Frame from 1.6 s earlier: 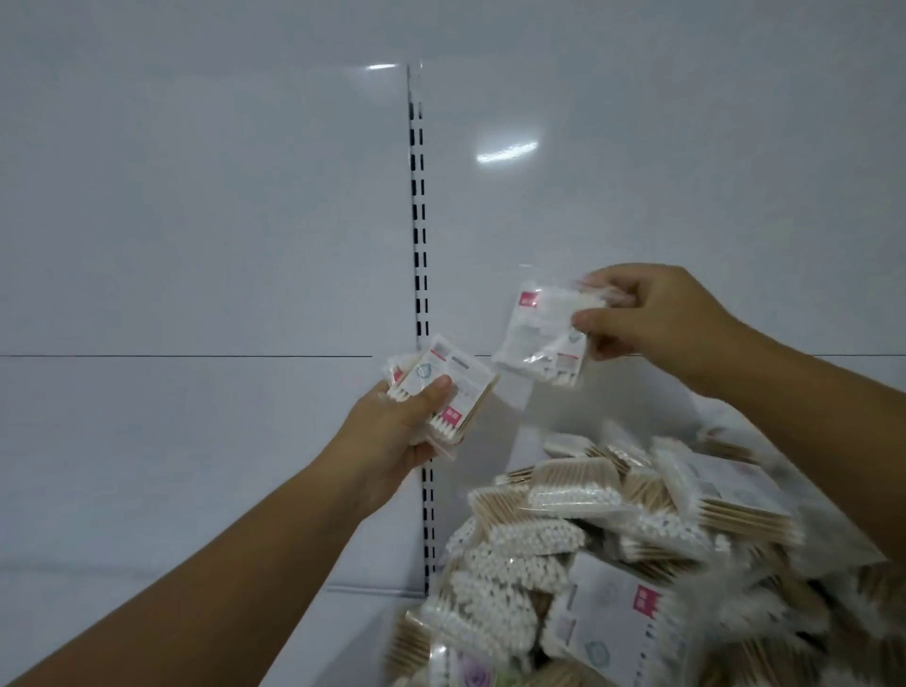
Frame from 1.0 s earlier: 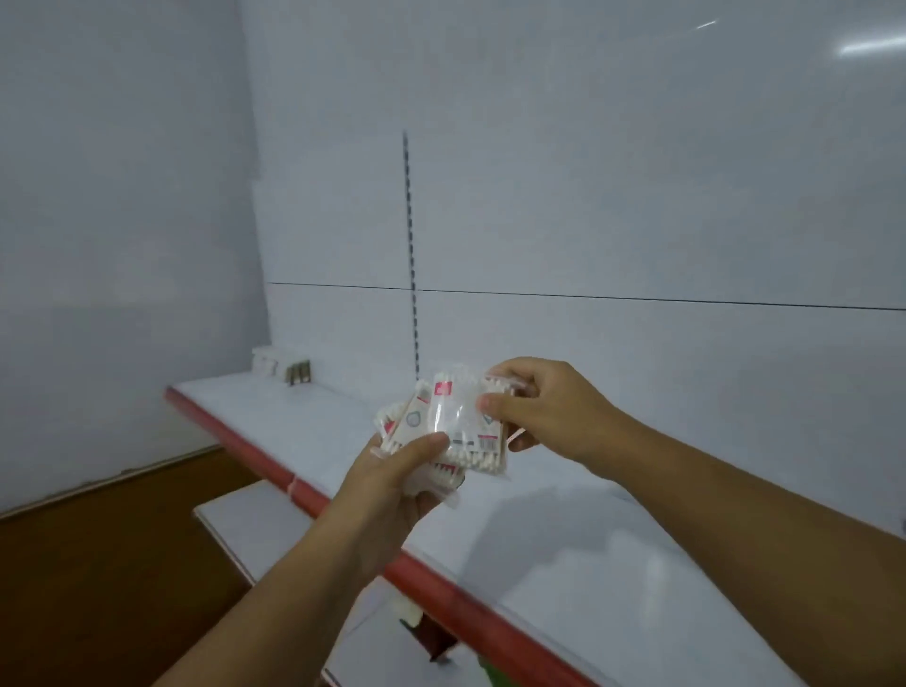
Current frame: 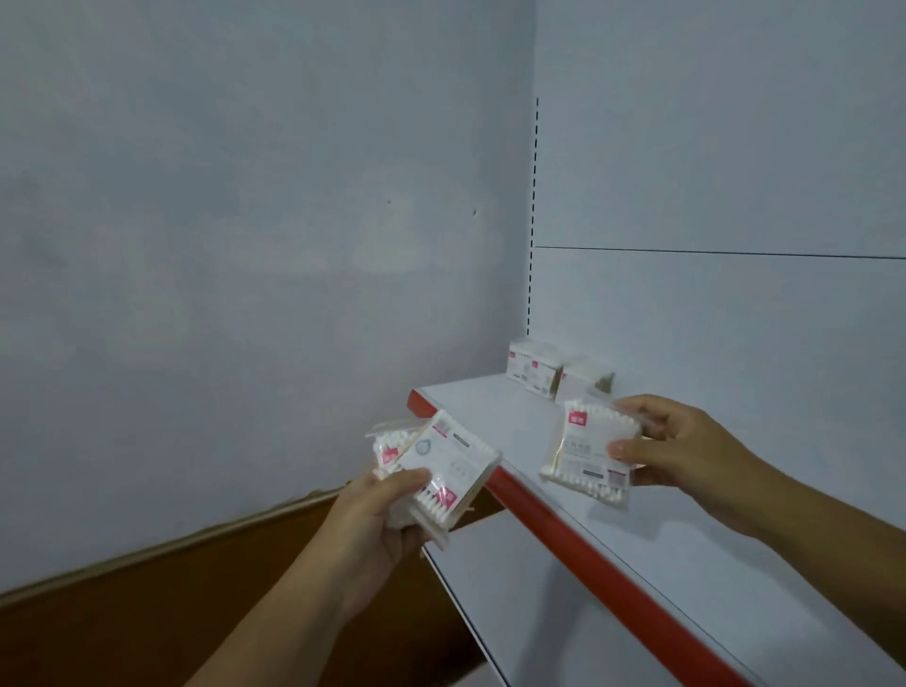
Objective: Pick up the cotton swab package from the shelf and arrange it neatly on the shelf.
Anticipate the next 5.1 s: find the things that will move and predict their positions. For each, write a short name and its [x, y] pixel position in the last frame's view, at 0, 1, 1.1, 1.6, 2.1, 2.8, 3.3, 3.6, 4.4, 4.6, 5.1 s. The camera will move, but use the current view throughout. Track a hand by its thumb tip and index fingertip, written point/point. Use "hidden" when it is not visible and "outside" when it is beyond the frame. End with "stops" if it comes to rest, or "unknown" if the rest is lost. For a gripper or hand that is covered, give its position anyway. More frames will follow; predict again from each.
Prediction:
cotton swab packet with pink logo: [593, 452] [471, 349] [481, 352] [450, 321] [450, 321] [450, 321] [460, 321] [458, 319] hidden hidden hidden
cotton swab packet with pink logo: [447, 469] [445, 352] [449, 354] [509, 346] [530, 378] [549, 393] [543, 386] [543, 386] hidden hidden hidden
cotton swab packet with pink logo: [398, 453] [430, 338] [435, 338] [493, 329] [506, 338] [564, 397] [549, 381] [562, 391] hidden hidden hidden
left hand: [436, 481]/[436, 457] [430, 342]/[443, 344] [434, 342]/[448, 345] [489, 323]/[506, 328] [498, 348]/[517, 335] [523, 412]/[554, 377] [516, 378]/[531, 335] [518, 376]/[538, 340] [618, 379]/[671, 366] outside unknown
right hand: [608, 453]/[600, 421] [501, 367]/[509, 354] [514, 380]/[521, 363] [503, 346]/[511, 331] [530, 371]/[546, 386] [570, 399]/[582, 393] [534, 378]/[573, 360] [539, 390]/[567, 376] [662, 446]/[738, 416] unknown

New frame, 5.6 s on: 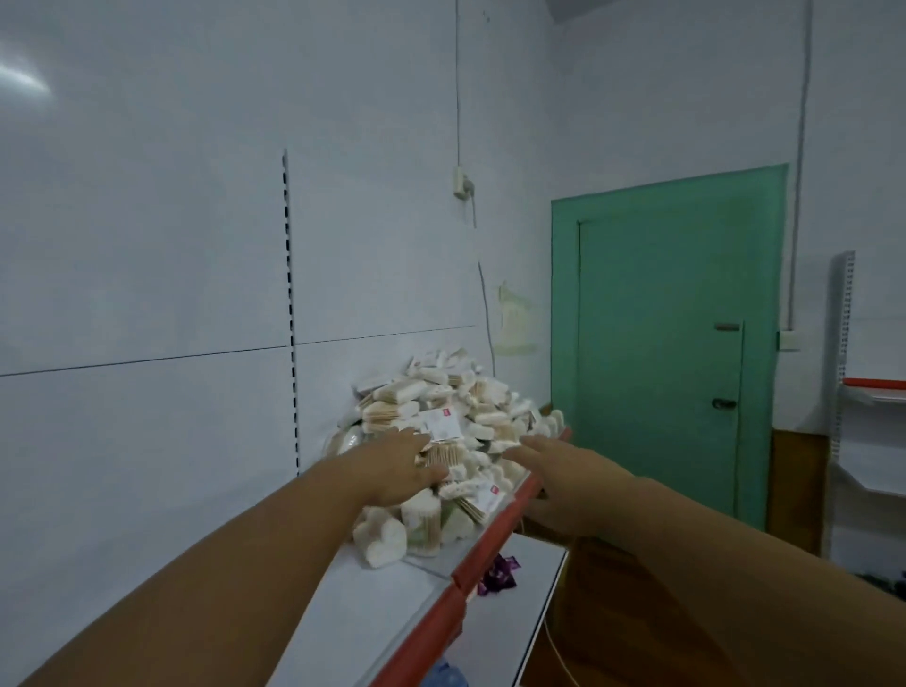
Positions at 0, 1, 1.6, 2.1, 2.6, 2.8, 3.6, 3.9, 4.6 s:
cotton swab packet with pink logo: hidden [424, 363] [397, 339] [403, 341] [409, 338] hidden hidden hidden hidden
cotton swab packet with pink logo: hidden [444, 372] [449, 373] [420, 338] [425, 341] [411, 344] hidden hidden hidden
cotton swab packet with pink logo: hidden hidden hidden [458, 371] [462, 333] [429, 338] hidden hidden hidden
left hand: [449, 465]/[430, 430] [417, 350]/[416, 350] [401, 341]/[396, 332] [417, 341]/[406, 331] [427, 337]/[407, 336] [419, 331]/[385, 327] unknown
right hand: [512, 499]/[493, 442] [426, 361]/[438, 350] [448, 381]/[436, 372] [431, 340]/[438, 348] [465, 333]/[457, 327] [432, 335]/[425, 322] unknown

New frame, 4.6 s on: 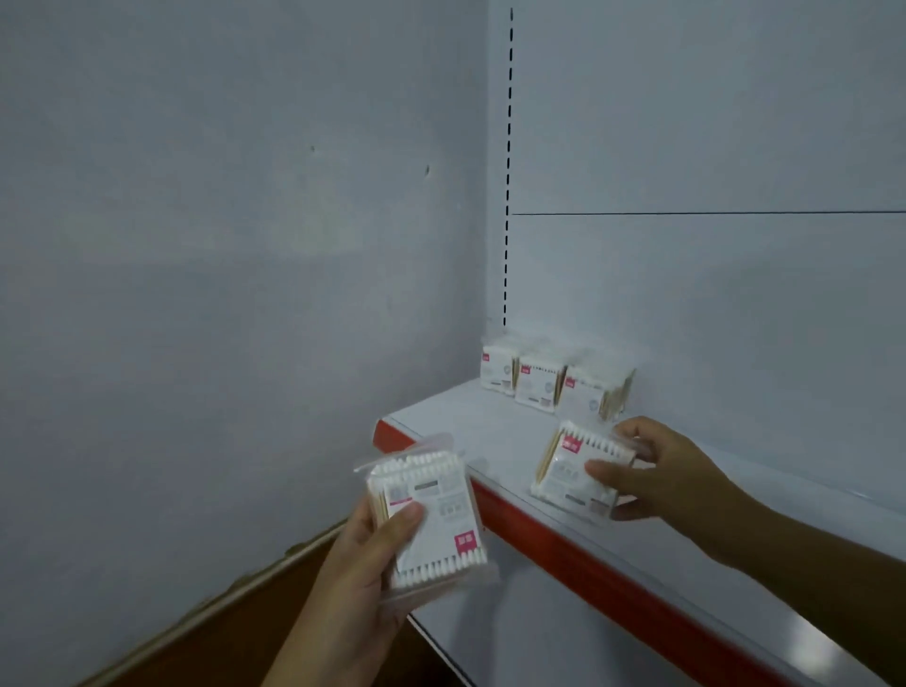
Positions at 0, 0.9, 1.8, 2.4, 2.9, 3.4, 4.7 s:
cotton swab packet with pink logo: [413, 475] [394, 336] [453, 325] [468, 335] [521, 367] [526, 385] hidden
cotton swab packet with pink logo: [430, 527] [392, 357] [472, 343] [566, 370] [576, 370] [555, 394] hidden
cotton swab packet with pink logo: [582, 470] [488, 373] [476, 352] [467, 338] [467, 338] [467, 338] hidden
left hand: [431, 520]/[432, 471] [387, 357]/[416, 360] [451, 328]/[484, 331] [467, 334]/[475, 324] [519, 382]/[528, 360] [528, 382]/[555, 343] unknown
right hand: [586, 467]/[597, 453] [497, 380]/[505, 362] [490, 356]/[505, 339] [570, 390]/[597, 366] [575, 389]/[623, 364] [568, 409]/[584, 386] unknown

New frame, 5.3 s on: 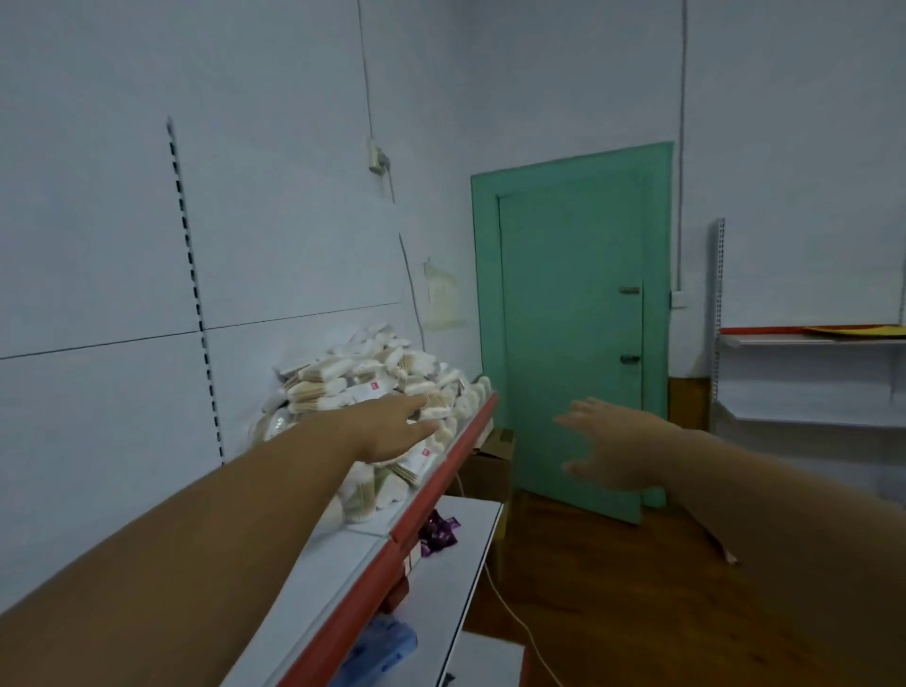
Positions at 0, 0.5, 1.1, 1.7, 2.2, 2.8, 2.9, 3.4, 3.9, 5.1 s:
cotton swab packet with pink logo: hidden hidden [363, 347] [350, 322] [310, 316] [320, 308] [300, 309] [296, 323] [310, 363] hidden
cotton swab packet with pink logo: hidden hidden hidden hidden [340, 345] [333, 317] [315, 314] [304, 329] [310, 363] hidden
cotton swab packet with pink logo: hidden hidden hidden hidden hidden hidden hidden [328, 328] [350, 339] hidden
left hand: [439, 419]/[428, 396] [391, 356]/[383, 349] [339, 332]/[335, 332] [349, 334]/[343, 324] [321, 330]/[309, 321] [334, 322]/[328, 314] [316, 321]/[306, 313] [307, 335]/[296, 330] [320, 368]/[298, 364] unknown
right hand: [555, 462]/[546, 406] [474, 392]/[458, 377] [372, 347]/[351, 336] [358, 314]/[348, 309] [339, 330]/[343, 335] [334, 283]/[327, 289] [326, 297]/[320, 309] [332, 314]/[337, 328] [349, 333]/[336, 329] unknown

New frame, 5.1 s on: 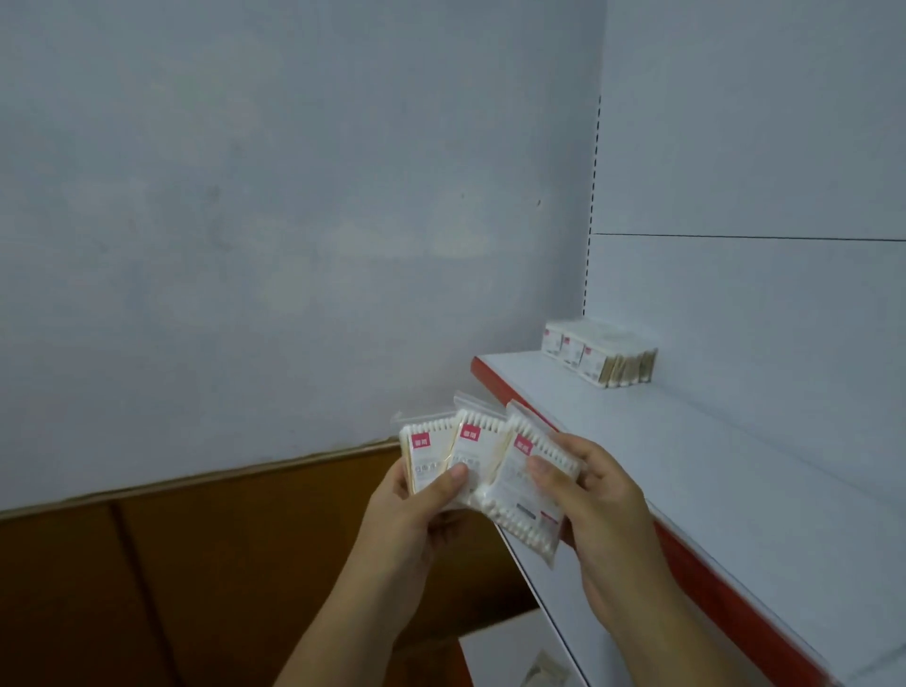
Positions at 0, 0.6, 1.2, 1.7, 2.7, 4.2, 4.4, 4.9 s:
cotton swab packet with pink logo: [430, 453] [427, 374] [499, 329] [544, 345] [541, 341] hidden hidden hidden
cotton swab packet with pink logo: [476, 446] [458, 365] [551, 347] [554, 344] [569, 356] hidden hidden hidden
cotton swab packet with pink logo: [529, 484] [475, 384] [564, 360] [559, 355] [584, 363] hidden hidden hidden
left hand: [469, 473]/[461, 449] [423, 378]/[435, 374] [491, 336]/[499, 327] [538, 349]/[541, 334] [576, 357]/[596, 323] unknown
right hand: [526, 463]/[531, 440] [474, 371]/[483, 370] [565, 351]/[573, 343] [561, 357]/[566, 339] [580, 354]/[603, 352] unknown

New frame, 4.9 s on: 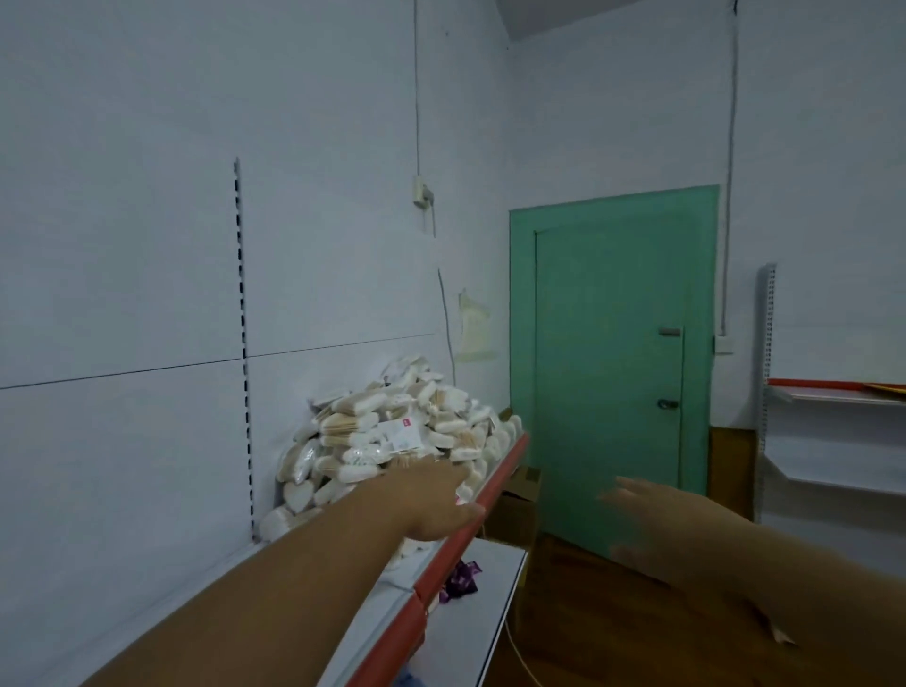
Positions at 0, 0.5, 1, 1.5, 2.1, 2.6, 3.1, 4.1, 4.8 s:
cotton swab packet with pink logo: hidden hidden [364, 383] [316, 368] [296, 383] [320, 385] [310, 398] hidden hidden
cotton swab packet with pink logo: hidden hidden hidden hidden [349, 371] [340, 380] [332, 406] hidden hidden
cotton swab packet with pink logo: hidden hidden hidden hidden [402, 391] [398, 397] [383, 371] hidden hidden
left hand: [484, 506]/[469, 459] [399, 422]/[396, 409] [327, 378]/[341, 371] [318, 379]/[316, 366] [304, 388]/[300, 375] [342, 387]/[328, 380] [344, 412]/[315, 403] unknown
right hand: [601, 543]/[584, 481] [462, 416]/[453, 392] [369, 376]/[362, 372] [354, 383]/[345, 379] [355, 355]/[347, 360] [396, 412]/[373, 391] [367, 372]/[357, 368] unknown

